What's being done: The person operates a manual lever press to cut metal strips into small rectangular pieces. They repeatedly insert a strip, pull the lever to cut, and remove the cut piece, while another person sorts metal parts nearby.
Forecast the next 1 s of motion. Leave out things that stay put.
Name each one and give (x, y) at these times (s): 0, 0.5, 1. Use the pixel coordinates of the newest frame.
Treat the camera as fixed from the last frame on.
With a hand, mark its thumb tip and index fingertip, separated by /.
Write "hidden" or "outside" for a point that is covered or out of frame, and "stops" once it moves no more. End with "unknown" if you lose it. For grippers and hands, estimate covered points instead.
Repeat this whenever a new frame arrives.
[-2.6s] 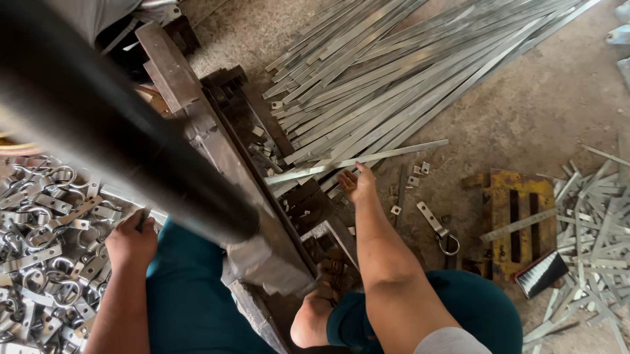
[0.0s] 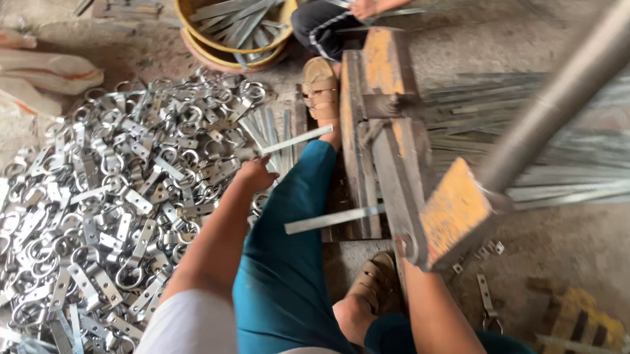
left hand: (281, 174)/(272, 149) (280, 154)/(272, 126) (259, 138)/(261, 134)

